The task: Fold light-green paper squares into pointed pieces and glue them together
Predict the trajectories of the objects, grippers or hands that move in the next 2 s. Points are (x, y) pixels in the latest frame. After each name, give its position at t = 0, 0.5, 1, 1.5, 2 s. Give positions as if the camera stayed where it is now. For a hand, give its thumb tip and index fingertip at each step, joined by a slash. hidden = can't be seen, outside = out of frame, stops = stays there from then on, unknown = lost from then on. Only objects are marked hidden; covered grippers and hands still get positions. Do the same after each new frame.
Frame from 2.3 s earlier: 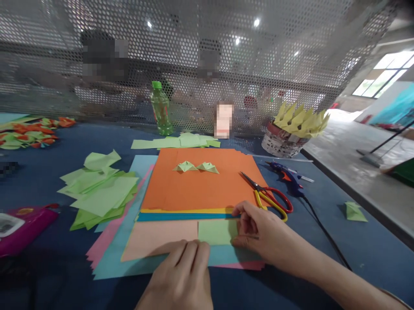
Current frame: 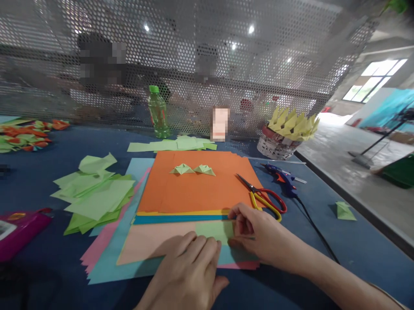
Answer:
left hand: (224, 269)/(221, 251) (216, 258)/(209, 261) (210, 240)/(200, 259) (203, 234)/(217, 231) (193, 240)/(212, 242)
right hand: (237, 239)/(232, 225) (244, 236)/(231, 225) (233, 238)/(234, 231) (245, 233)/(238, 238) (234, 233)/(232, 237)

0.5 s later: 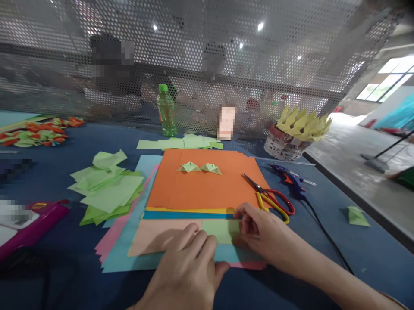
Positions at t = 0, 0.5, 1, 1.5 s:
left hand: (222, 255)/(214, 258) (217, 237)/(206, 255) (210, 231)/(224, 229) (199, 237)/(218, 240)
right hand: (250, 235)/(237, 224) (239, 237)/(240, 230) (251, 233)/(244, 238) (240, 232)/(237, 236)

